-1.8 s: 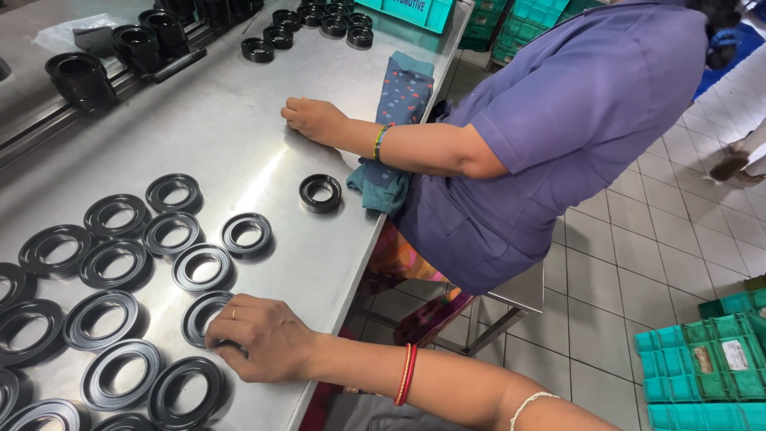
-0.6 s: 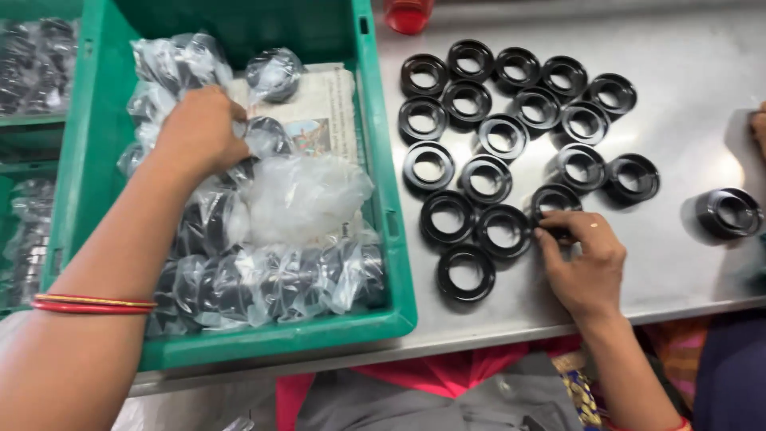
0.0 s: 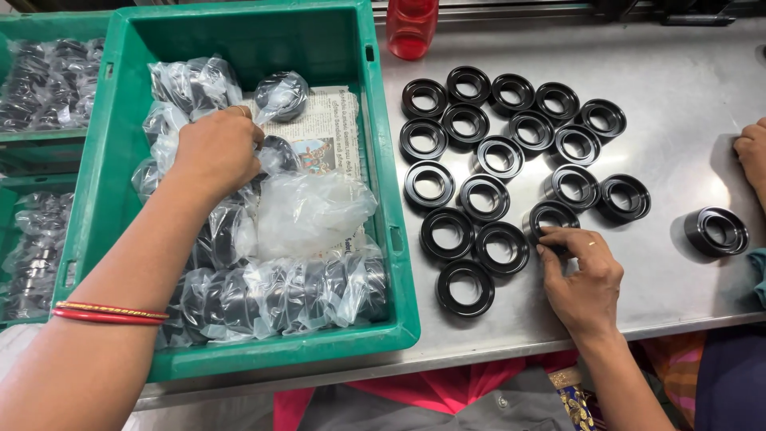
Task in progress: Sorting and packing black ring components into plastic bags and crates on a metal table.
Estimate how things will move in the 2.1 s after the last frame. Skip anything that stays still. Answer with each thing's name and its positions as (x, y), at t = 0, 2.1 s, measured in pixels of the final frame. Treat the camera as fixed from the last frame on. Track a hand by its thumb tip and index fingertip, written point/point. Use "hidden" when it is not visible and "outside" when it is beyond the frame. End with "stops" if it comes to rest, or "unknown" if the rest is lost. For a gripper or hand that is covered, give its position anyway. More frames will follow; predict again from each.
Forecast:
clear plastic bag of black rings: (257, 165) (237, 155)
left hand: (246, 163)/(260, 146) (239, 122)/(226, 121)
right hand: (543, 248)/(543, 239) (554, 245)/(560, 236)

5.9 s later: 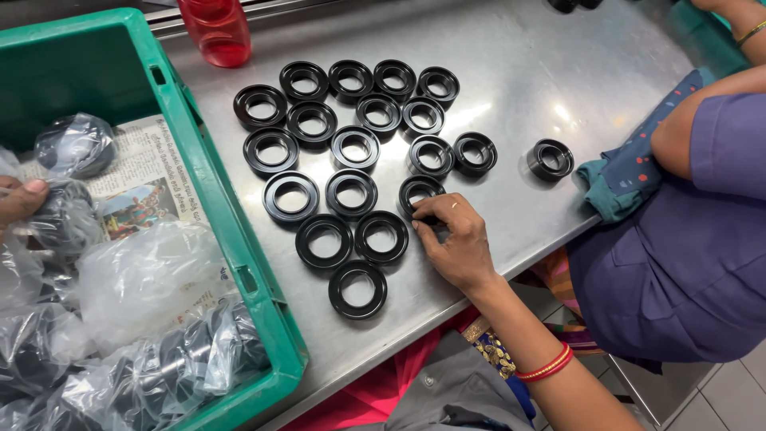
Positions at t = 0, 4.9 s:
clear plastic bag of black rings: (48, 221) (75, 213)
left hand: (49, 188)/(58, 206) (104, 170)/(105, 177)
right hand: (418, 223)/(419, 215) (605, 64)/(601, 64)

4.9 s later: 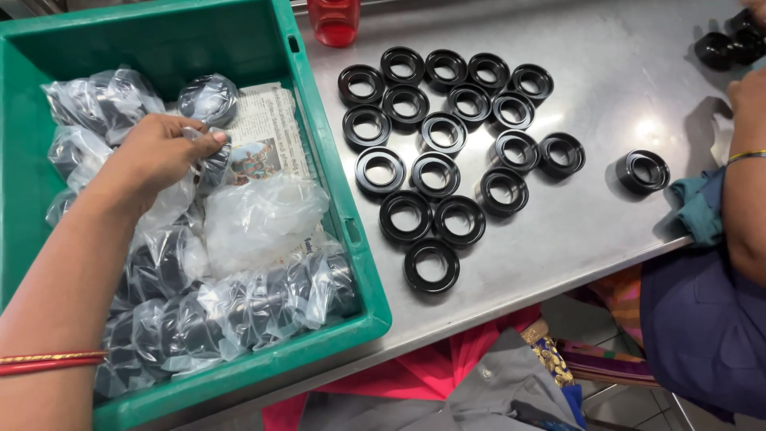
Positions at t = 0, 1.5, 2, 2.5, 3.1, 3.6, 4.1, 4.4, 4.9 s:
clear plastic bag of black rings: (194, 174) (182, 187) (189, 189) (180, 178) (180, 172) (168, 110) (156, 127) (163, 136) (163, 134)
left hand: (223, 139)/(219, 145) (218, 158)/(212, 165) (227, 163)/(213, 158) (216, 152)/(205, 147) (215, 147)/(212, 152) (138, 66)/(151, 76) (144, 82)/(157, 102) (157, 103)/(147, 110) (126, 96)/(108, 125)

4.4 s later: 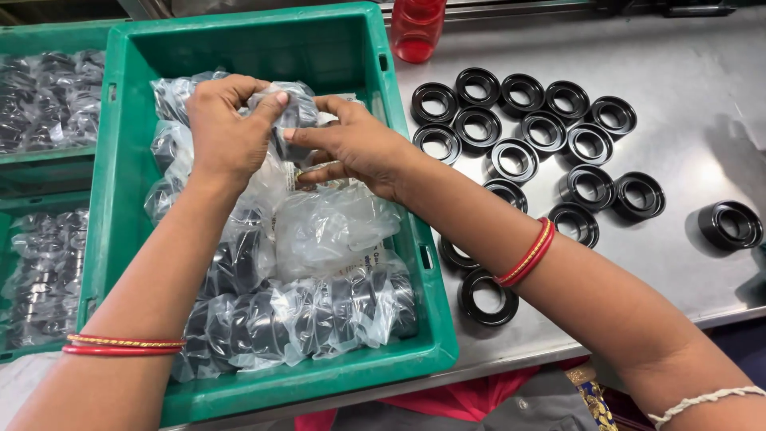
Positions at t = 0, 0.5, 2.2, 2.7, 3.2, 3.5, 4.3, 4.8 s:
clear plastic bag of black rings: (281, 126) (282, 124) hidden hidden (229, 128) (241, 112) (209, 118) (219, 115)
black ring: hidden (298, 134) (700, 242) (705, 230) (669, 196) (649, 178) (687, 181) (687, 181)
black ring: (572, 225) (572, 225) (572, 225) (572, 225) (572, 225) (572, 225) (584, 228) (616, 222)
black ring: (532, 253) (532, 253) (532, 253) (532, 253) (532, 253) (532, 253) (534, 246) (560, 211)
black ring: (487, 297) (487, 297) (487, 297) (487, 297) (487, 297) (487, 297) (508, 291) (539, 254)
left hand: (281, 95)/(270, 100) (257, 86)/(239, 111) unknown
right hand: (283, 134)/(295, 113) (291, 138)/(301, 105) (668, 257)/(682, 240) (631, 202)/(681, 181) (623, 176)/(664, 151) (630, 178)/(661, 166) (498, 281)/(497, 236) (531, 244)/(534, 206)

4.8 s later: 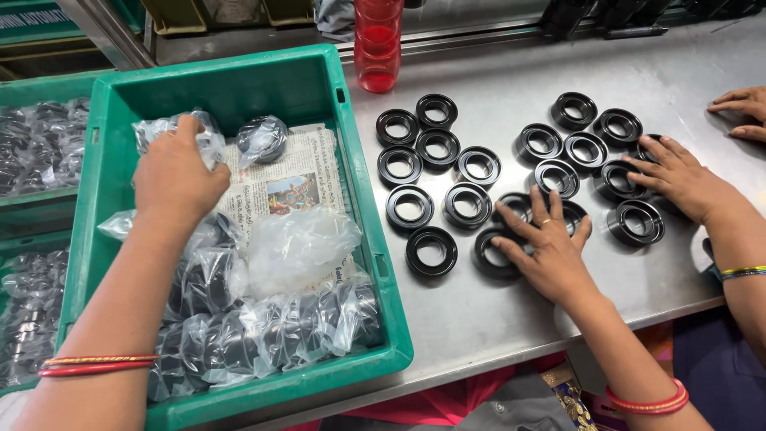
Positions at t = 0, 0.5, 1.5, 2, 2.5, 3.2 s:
clear plastic bag of black rings: (197, 144) (202, 145) (247, 174) (248, 182) (227, 196) (250, 176)
black ring: (567, 219) (589, 204) (616, 210) stops
black ring: (517, 212) (529, 183) (548, 180) stops
black ring: (499, 253) (528, 225) (580, 220) stops
left hand: (222, 169)/(195, 128) (211, 166)/(204, 139) (255, 153)/(251, 154) (260, 200)/(233, 161) (216, 183)/(208, 162) (245, 154)/(239, 158)
right hand: (494, 244)/(494, 209) (525, 217)/(534, 185) (495, 249)/(492, 231) (493, 263)/(489, 247) (463, 213)/(457, 199) (265, 206)/(267, 158)

